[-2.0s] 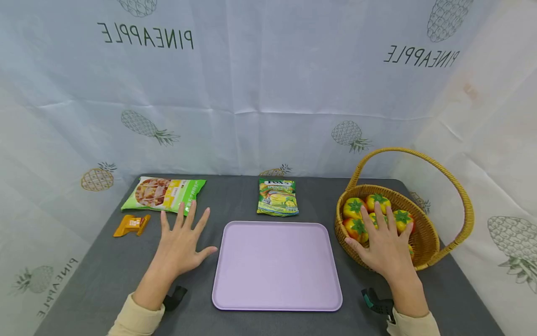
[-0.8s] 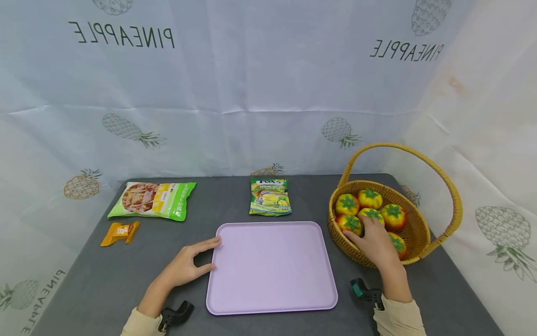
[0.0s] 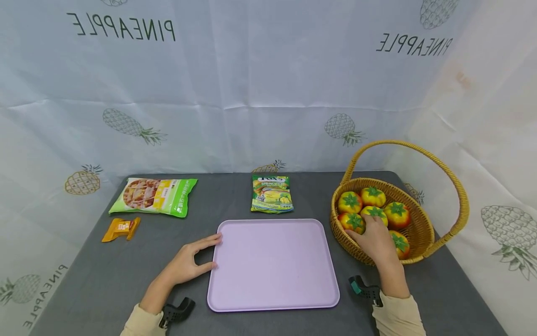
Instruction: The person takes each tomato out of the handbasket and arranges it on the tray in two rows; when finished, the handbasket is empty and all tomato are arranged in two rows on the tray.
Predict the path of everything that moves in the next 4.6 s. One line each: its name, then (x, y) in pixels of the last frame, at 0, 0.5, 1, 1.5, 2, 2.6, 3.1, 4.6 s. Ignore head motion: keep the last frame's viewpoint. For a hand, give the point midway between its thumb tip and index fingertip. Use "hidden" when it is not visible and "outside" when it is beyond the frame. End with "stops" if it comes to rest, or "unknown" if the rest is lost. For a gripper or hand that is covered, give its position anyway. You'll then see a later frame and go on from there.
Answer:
yellow-red tomato: (352, 223) (352, 223) (354, 218) (340, 215) (283, 227) (247, 227) stops
right hand: (357, 225) (356, 225) (357, 219) (341, 216) (281, 229) (245, 227) (244, 225) (346, 206)

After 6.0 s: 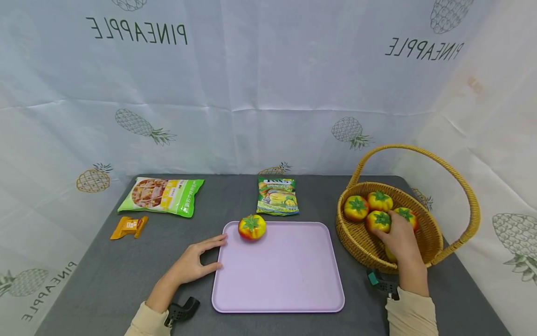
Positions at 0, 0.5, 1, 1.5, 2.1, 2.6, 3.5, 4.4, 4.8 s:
yellow-red tomato: (378, 223) (380, 222) (380, 213) (356, 210) (318, 217) (297, 226) (282, 228) stops
right hand: (385, 222) (383, 221) (382, 212) (359, 209) (318, 219) (296, 227) (280, 227) (288, 222) (322, 207)

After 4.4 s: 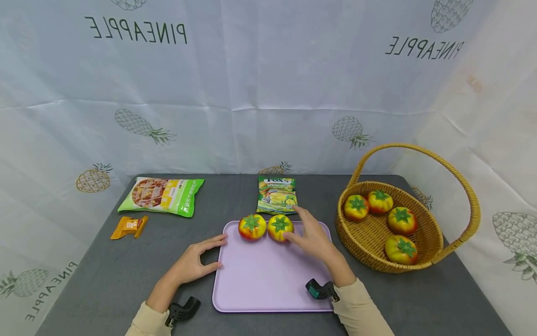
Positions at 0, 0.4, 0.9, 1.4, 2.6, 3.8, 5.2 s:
yellow-red tomato: (356, 207) (356, 207) (356, 207) (355, 206) (355, 204) (314, 220) (307, 228)
right hand: (289, 222) (323, 207) (358, 201) (358, 201) (357, 202) (314, 219) (306, 226)

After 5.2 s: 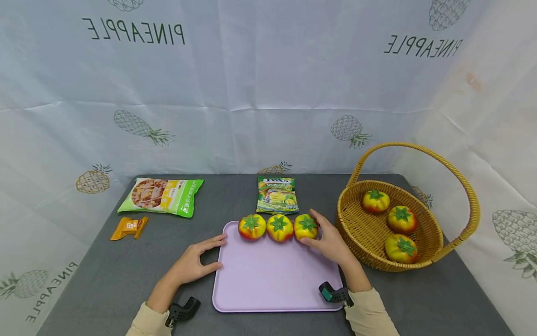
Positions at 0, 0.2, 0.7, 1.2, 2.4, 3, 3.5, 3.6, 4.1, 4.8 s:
yellow-red tomato: (400, 248) (400, 248) (400, 248) (400, 248) (394, 246) (392, 245) (384, 233) (380, 231) (361, 225) (306, 237)
right hand: (306, 226) (309, 223) (339, 218) (383, 225) (397, 243) (392, 242) (382, 229) (380, 227) (359, 223) (300, 238)

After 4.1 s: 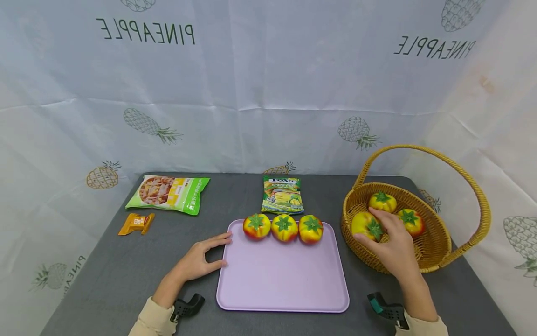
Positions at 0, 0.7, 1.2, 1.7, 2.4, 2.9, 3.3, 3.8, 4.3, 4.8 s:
yellow-red tomato: (367, 227) (311, 238) (278, 249) (255, 258) (251, 259) stops
right hand: (365, 225) (305, 238) (270, 249) (247, 259) (245, 261) (247, 261) (248, 261) (264, 246) (335, 206) (380, 183)

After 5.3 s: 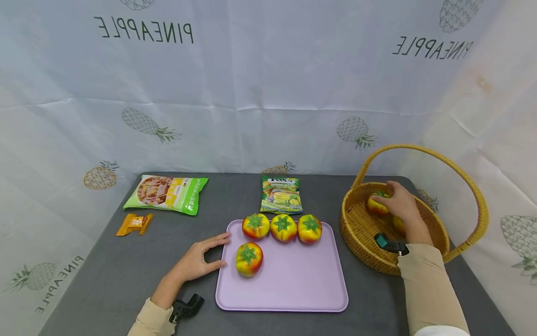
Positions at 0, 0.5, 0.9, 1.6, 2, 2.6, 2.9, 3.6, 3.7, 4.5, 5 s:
yellow-red tomato: (378, 203) (378, 202) (379, 202) (375, 191) (365, 194) (329, 221) (311, 231) (284, 259) stops
right hand: (383, 190) (380, 198) (381, 200) (376, 187) (366, 191) (329, 220) (307, 232) (279, 261) stops

